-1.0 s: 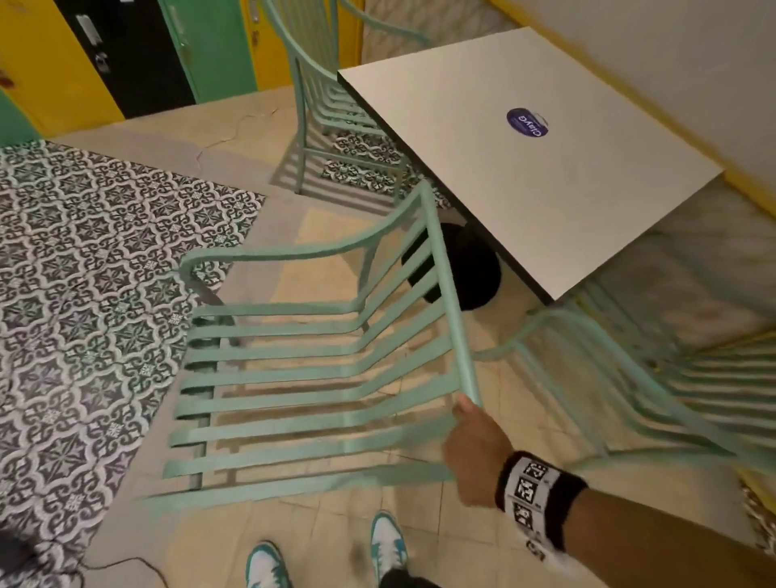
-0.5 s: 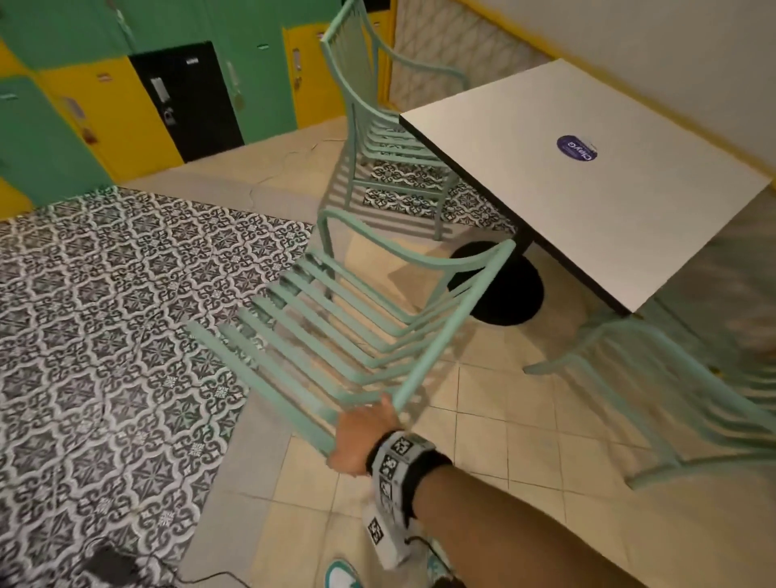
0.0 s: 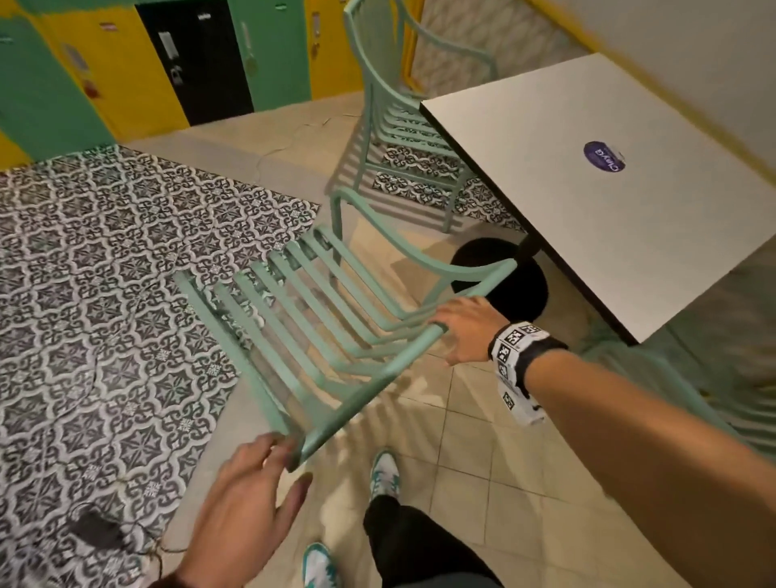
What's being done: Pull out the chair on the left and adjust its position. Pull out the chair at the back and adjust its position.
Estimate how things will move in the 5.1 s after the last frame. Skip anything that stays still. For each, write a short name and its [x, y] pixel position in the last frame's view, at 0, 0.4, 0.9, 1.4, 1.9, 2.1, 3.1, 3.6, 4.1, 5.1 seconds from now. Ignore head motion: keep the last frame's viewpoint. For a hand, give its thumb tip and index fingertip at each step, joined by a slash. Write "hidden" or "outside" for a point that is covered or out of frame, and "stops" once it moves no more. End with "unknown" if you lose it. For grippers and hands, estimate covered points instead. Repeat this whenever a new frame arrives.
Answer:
mint green slatted armchair: [339, 346] [355, 311] [374, 289] [368, 265] [362, 250] [356, 241] [359, 220] [426, 375] stops
left hand: [308, 479]/[299, 448] [373, 409]/[357, 402] [273, 369]/[284, 357] [268, 280]/[273, 282] [283, 241]/[282, 240] [281, 227]/[282, 226] [207, 209]/[219, 205] unknown
right hand: [441, 366]/[428, 323] [457, 316]/[467, 308] [439, 353]/[451, 355] [381, 351]/[394, 360] [360, 332]/[370, 344] [341, 321]/[348, 336] [313, 256]/[333, 267] unknown

